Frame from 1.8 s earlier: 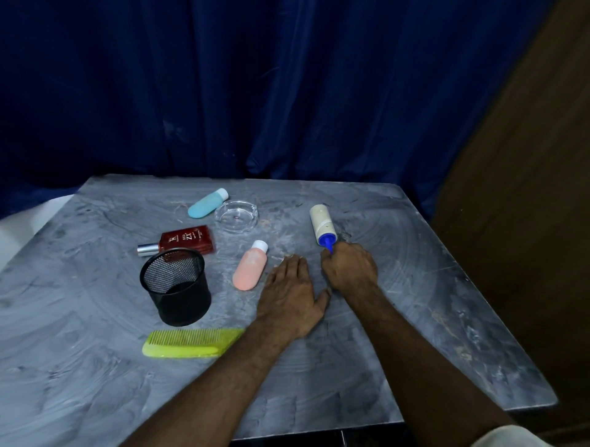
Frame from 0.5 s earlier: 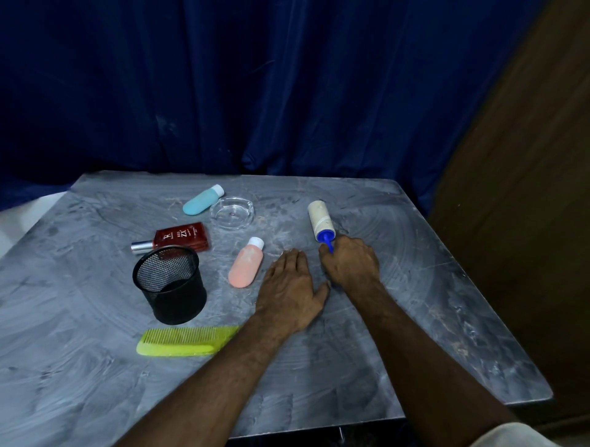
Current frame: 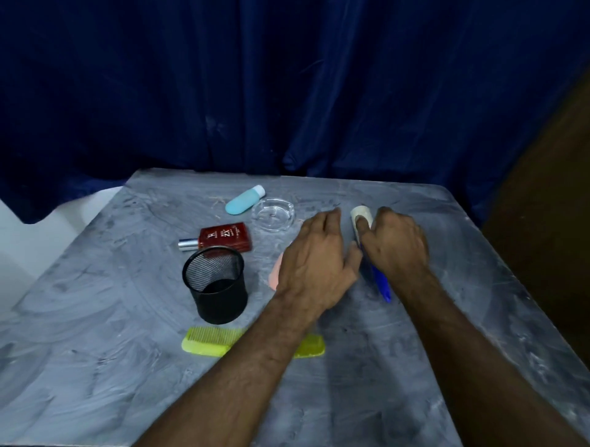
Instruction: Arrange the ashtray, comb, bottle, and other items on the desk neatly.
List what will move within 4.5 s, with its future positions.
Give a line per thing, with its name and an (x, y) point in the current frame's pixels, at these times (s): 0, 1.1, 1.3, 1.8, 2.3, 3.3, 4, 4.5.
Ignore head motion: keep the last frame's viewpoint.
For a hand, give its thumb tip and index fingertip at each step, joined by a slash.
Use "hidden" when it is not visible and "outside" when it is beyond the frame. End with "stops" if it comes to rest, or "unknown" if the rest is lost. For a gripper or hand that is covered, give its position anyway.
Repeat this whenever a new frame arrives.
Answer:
clear glass ashtray: (274, 214) (273, 214) (274, 213) (227, 170) (171, 199) (166, 207) (156, 201) (156, 201)
left hand: (354, 240)/(334, 203) (256, 210)/(244, 197) (260, 207)/(245, 197) (212, 158)/(218, 152) (154, 190)/(154, 195) (155, 200)/(154, 203) (146, 211)/(154, 204) (167, 216)/(174, 209)
right hand: (362, 215)/(379, 226) (290, 206)/(296, 200) (294, 203)/(296, 201) (251, 167)/(251, 171) (192, 189)/(192, 184) (181, 206)/(192, 196) (213, 245)/(203, 228) (228, 255)/(213, 225)

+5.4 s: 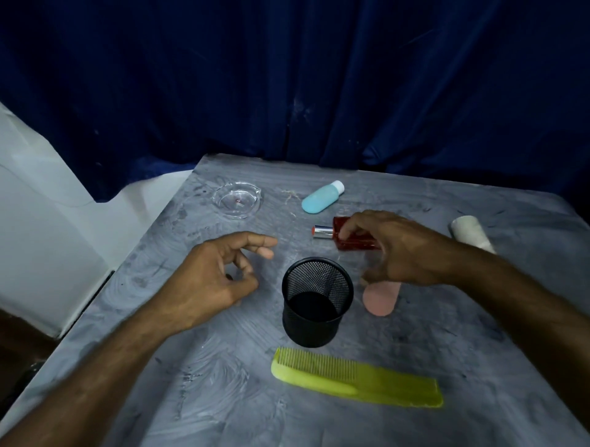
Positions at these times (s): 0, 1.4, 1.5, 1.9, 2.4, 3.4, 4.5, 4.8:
red perfume bottle: (350, 234) (359, 230) (359, 230) (359, 230) (359, 230) (362, 233) (302, 187) (293, 186)
black mesh pen cup: (315, 300) (212, 221) (212, 221) (211, 225) stops
light blue squeeze bottle: (322, 197) (322, 197) (322, 197) (322, 197) (312, 205) hidden (377, 199) (377, 199)
left hand: (252, 279)/(275, 244) (219, 231)/(190, 209) (219, 230)/(191, 209) (221, 235)/(189, 214) (167, 218)/(142, 200) (316, 273)/(319, 260) (285, 219)/(280, 177) (278, 218)/(269, 179)
right hand: (358, 282)/(341, 238) (225, 230)/(226, 207) (226, 229)/(226, 207) (228, 233)/(223, 209) (311, 196)/(296, 186) (351, 232)/(341, 214) (300, 190)/(305, 176) (294, 186)/(298, 173)

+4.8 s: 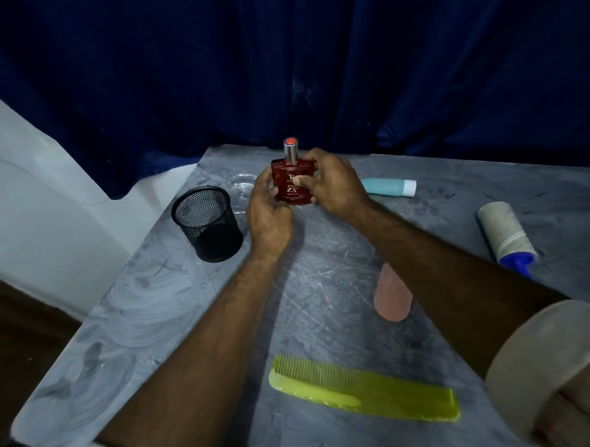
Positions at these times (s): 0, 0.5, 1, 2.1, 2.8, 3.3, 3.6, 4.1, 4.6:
pink squeeze bottle: (393, 294) (393, 294) (393, 294) (393, 294) (394, 250) (347, 239) (320, 232) (287, 193) (279, 200)
left hand: (281, 213)/(270, 171) (277, 210)/(267, 169) (277, 211)/(266, 168) (331, 226)/(336, 209) (407, 249)/(392, 240) (329, 187)/(336, 224) (303, 167)/(307, 214) (278, 223)/(273, 187) (275, 233)/(265, 189)
right hand: (297, 177)/(301, 163) (293, 174)/(298, 161) (296, 178)/(299, 160) (395, 218)/(373, 213) (400, 275)/(415, 264) (361, 205)/(347, 248) (320, 231)/(325, 242) (291, 199)/(297, 181) (287, 203)/(292, 196)

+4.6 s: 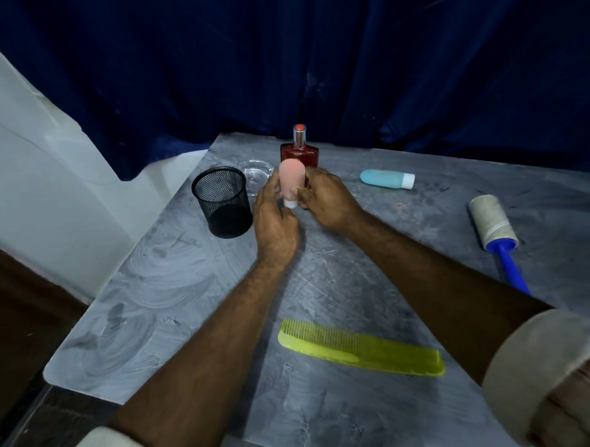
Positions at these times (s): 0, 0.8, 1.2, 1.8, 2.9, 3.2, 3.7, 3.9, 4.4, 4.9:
light blue squeeze bottle: (386, 179) (386, 179) (386, 179) (386, 176) (284, 200) (288, 205) stops
left hand: (284, 213)/(277, 172) (290, 211)/(277, 176) (293, 214)/(276, 176) (330, 223)/(312, 191) (278, 234)/(273, 194) (284, 235)/(278, 196) (291, 236)/(280, 199) (292, 237)/(282, 200) (287, 250)/(265, 207) (362, 360)/(373, 331)
right hand: (296, 186)/(301, 181) (300, 188)/(303, 186) (329, 185)/(326, 177) (391, 182)/(404, 170) (292, 211)/(297, 204) (294, 215)/(300, 208) (296, 219)/(300, 208) (295, 219)/(301, 210) (330, 230)/(330, 215) (413, 309)/(405, 288)

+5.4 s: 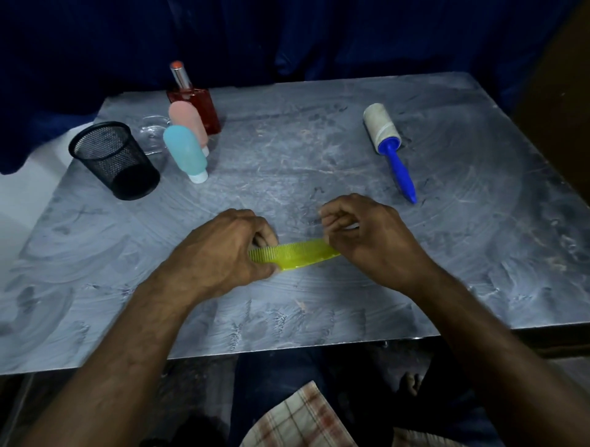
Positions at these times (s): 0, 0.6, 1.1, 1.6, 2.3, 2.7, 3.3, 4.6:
yellow-green comb: (281, 256) (279, 214) (259, 168) (243, 143) (240, 148) (237, 148) stops
lint roller with blue handle: (389, 145) (389, 145) (389, 145) (389, 145) (389, 145) (389, 145) (389, 145) (327, 128)
left hand: (282, 270)/(277, 245) (283, 211)/(274, 203) (251, 164)/(247, 162) (238, 154)/(234, 144) (254, 173)/(234, 163) (250, 175)/(230, 166) (255, 167)/(236, 153) (332, 153)/(328, 142)
right hand: (333, 235)/(323, 218) (320, 176)/(320, 143) (277, 140)/(290, 126) (249, 129)/(255, 124) (243, 138)/(250, 123) (239, 139)/(245, 123) (242, 124)/(248, 114) (331, 145)/(331, 150)

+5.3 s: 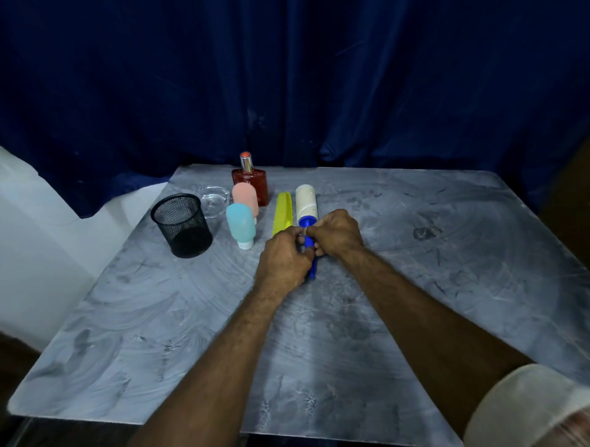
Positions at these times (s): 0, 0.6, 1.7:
left hand: (310, 244)/(305, 226) (313, 242)/(304, 224) (324, 258)/(310, 235)
right hand: (309, 230)/(313, 231) (309, 226)/(316, 230) (328, 233)/(336, 249)

